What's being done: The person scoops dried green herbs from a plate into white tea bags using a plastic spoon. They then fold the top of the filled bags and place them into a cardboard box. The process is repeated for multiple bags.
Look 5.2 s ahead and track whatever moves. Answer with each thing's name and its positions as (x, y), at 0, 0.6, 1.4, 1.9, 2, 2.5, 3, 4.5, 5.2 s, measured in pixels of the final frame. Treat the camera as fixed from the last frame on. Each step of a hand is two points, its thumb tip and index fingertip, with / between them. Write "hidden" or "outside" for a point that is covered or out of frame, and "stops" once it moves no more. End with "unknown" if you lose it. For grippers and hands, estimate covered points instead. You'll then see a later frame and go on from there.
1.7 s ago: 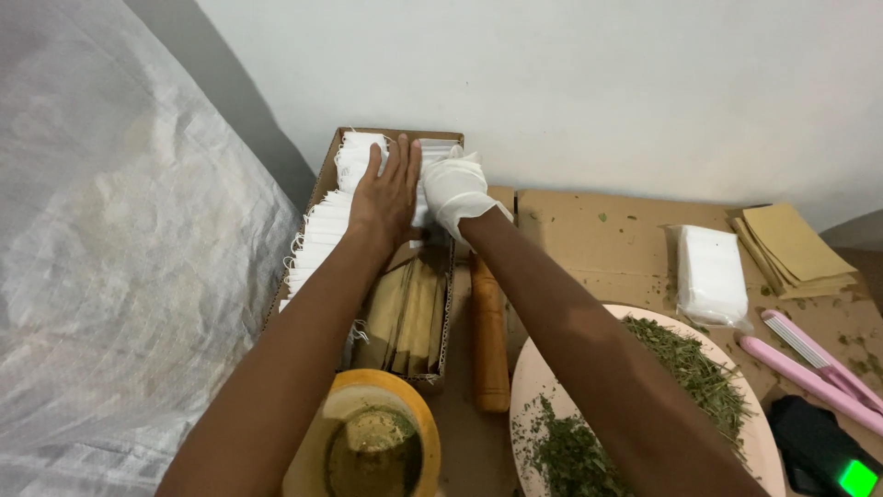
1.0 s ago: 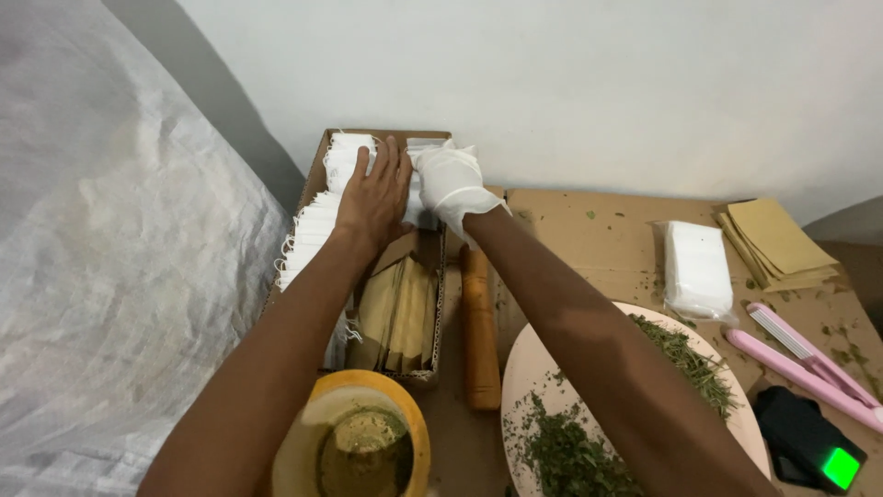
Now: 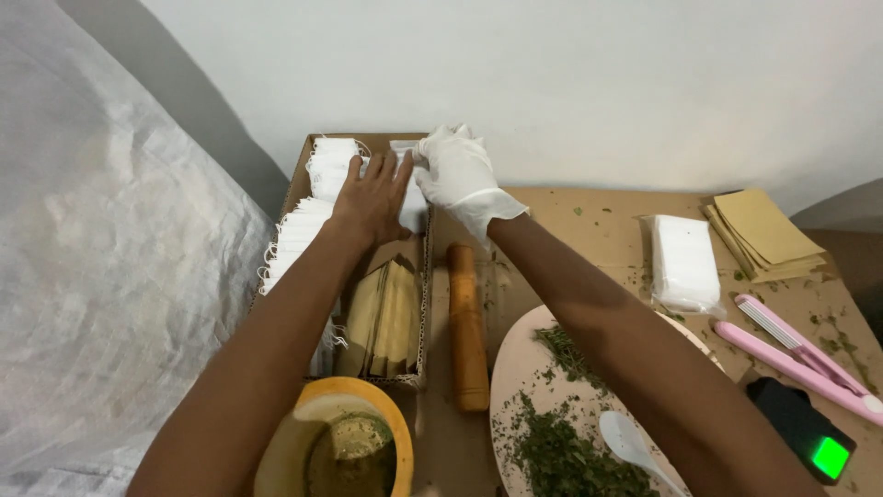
white tea bag: hidden hidden hidden hidden hidden hidden hidden (790, 354) (635, 451)
plastic pack of empty white tea bags: (684, 262) (684, 262) (684, 262) (684, 257) (683, 252) (693, 255) (703, 259) (758, 298) (759, 313)
left hand: (409, 239)/(405, 158) (419, 233)/(419, 160) (640, 357)/(625, 305) (672, 282)/(673, 282) (673, 281)/(673, 288) (700, 271)/(700, 280) (705, 267)/(709, 269) (721, 317)/(745, 281) (646, 448)/(639, 418)
right hand: (421, 175)/(421, 165) (451, 193)/(458, 174) (676, 362)/(675, 343) (690, 333)/(688, 316) (678, 331)/(678, 306) (715, 292)/(715, 269) (716, 289)/(719, 269) (852, 347)/(845, 345) (688, 444)/(664, 426)

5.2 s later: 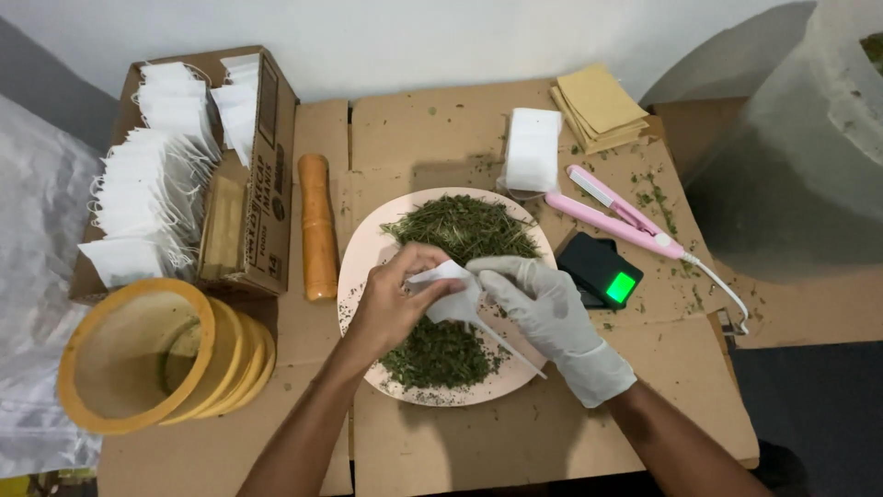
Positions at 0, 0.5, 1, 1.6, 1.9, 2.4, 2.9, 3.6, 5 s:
left hand: (461, 288)/(455, 264) (457, 279)/(470, 256) (459, 285)/(456, 244) (445, 268)/(454, 258) (449, 273)/(461, 264) (454, 269)/(466, 256) (452, 271)/(465, 262) (449, 264)/(458, 253) (464, 290)/(474, 271)
right hand: (489, 276)/(472, 266) (493, 273)/(487, 258) (487, 282)/(482, 263) (487, 281)/(477, 271) (484, 288)/(474, 279) (481, 297)/(471, 272) (471, 310)/(469, 283) (463, 321)/(466, 285) (488, 309)/(465, 277)

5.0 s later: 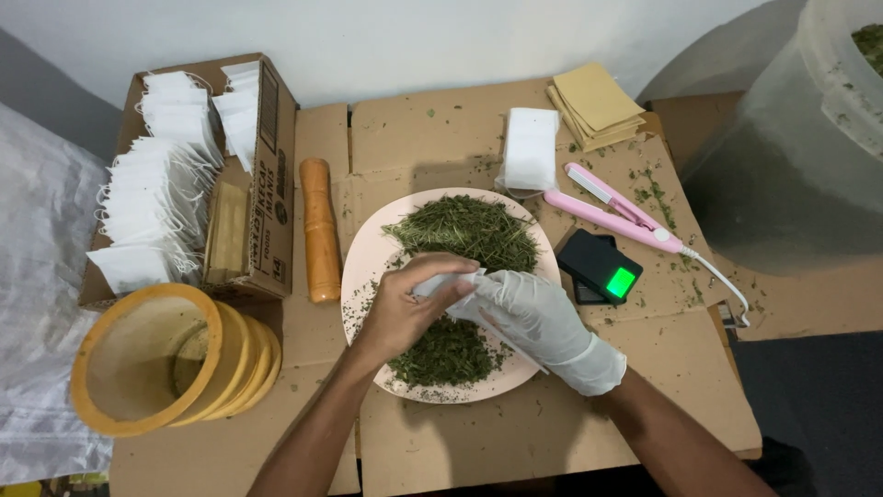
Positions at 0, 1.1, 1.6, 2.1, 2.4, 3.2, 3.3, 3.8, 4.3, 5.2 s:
white plastic spoon: (508, 342) (508, 342) (508, 342) (508, 342) (508, 342) (474, 344) (471, 344) (501, 281) (456, 304) (441, 291)
white tea bag: (455, 293) (466, 306) (470, 298) (458, 284) (418, 249) (396, 290) (396, 290) (398, 292) (401, 296) (412, 301)
left hand: (465, 289)/(474, 270) (477, 297)/(483, 288) (490, 341)/(492, 262) (470, 296)/(472, 262) (435, 263)/(428, 225) (413, 301)/(402, 261) (411, 300)/(402, 260) (418, 309)/(401, 263) (423, 316)/(406, 266) (435, 321)/(419, 270)
right hand: (489, 308)/(465, 277) (479, 324)/(461, 321) (485, 324)/(462, 301) (469, 310)/(459, 283) (480, 340)/(488, 304) (492, 318)/(479, 300) (493, 320)/(479, 305) (519, 252)/(508, 266) (492, 271)/(484, 297) (492, 256)/(480, 271)

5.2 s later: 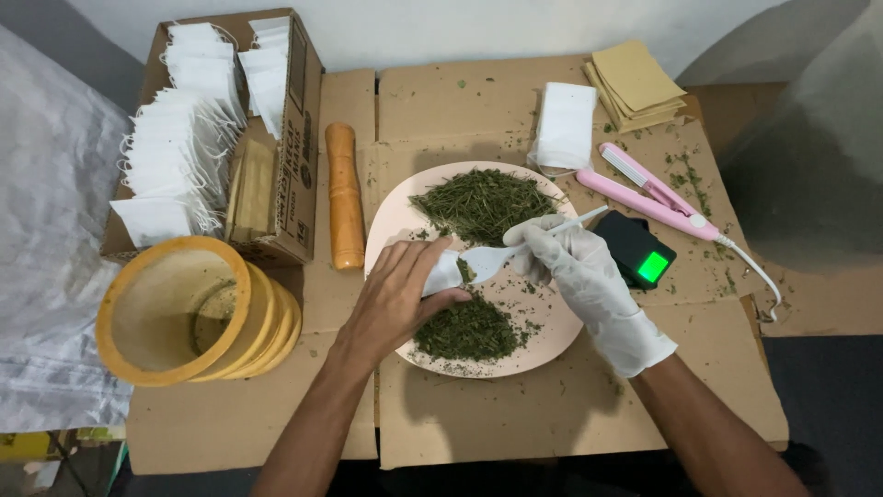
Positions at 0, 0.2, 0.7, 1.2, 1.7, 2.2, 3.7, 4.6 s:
white plastic spoon: (517, 248) (523, 243) (515, 243) (508, 243) (501, 252) (539, 226) (523, 270) (537, 234)
white tea bag: (441, 273) (441, 270) (437, 270) (420, 257) (421, 259) (426, 263) (430, 264) (434, 266)
left hand: (464, 294)/(450, 242) (463, 294)/(448, 241) (458, 289)/(443, 231) (444, 272)/(430, 223) (442, 278)/(427, 228) (445, 281)/(433, 230) (448, 279)/(441, 233) (445, 278)/(442, 233)
right hand: (529, 231)/(513, 245) (523, 227)/(509, 243) (474, 259)/(450, 247) (510, 235)/(505, 236) (499, 240)/(497, 247) (547, 211)/(540, 218) (509, 264)/(512, 275) (544, 215)/(540, 220)

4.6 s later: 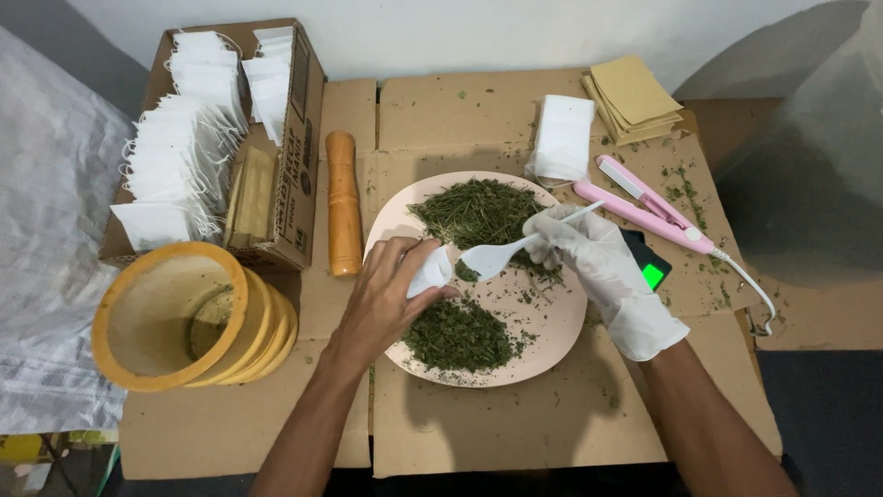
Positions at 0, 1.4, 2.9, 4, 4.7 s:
white plastic spoon: (523, 242) (499, 286) (504, 246) (494, 245) (467, 242)
right hand: (540, 224)/(536, 229) (507, 268)/(502, 282) (510, 237)/(511, 237) (507, 225)/(503, 233) (473, 223)/(472, 232)

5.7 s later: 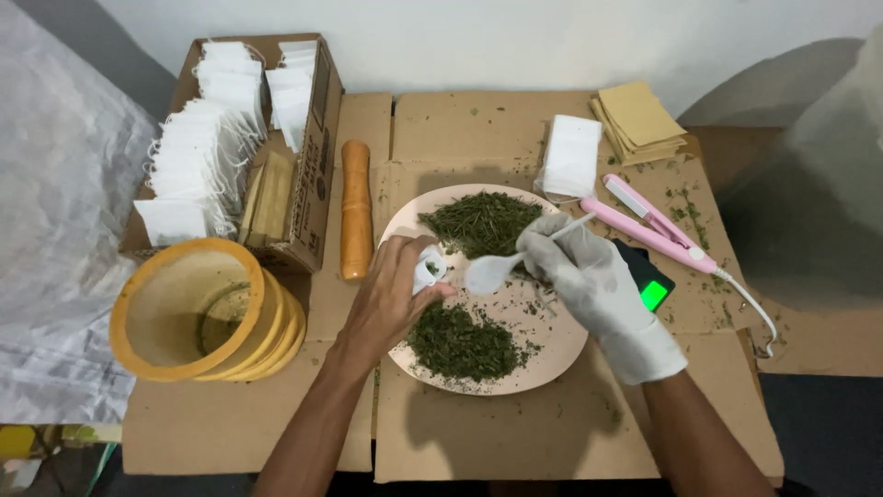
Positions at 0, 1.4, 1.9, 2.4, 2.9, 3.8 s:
white plastic spoon: (521, 255) (519, 250) (469, 249) (485, 247) (494, 258) (474, 279)
right hand: (524, 245)/(521, 247) (535, 231)/(524, 243) (464, 259)/(451, 248) (487, 236)/(480, 239) (494, 259)/(498, 242) (489, 268)/(484, 265)

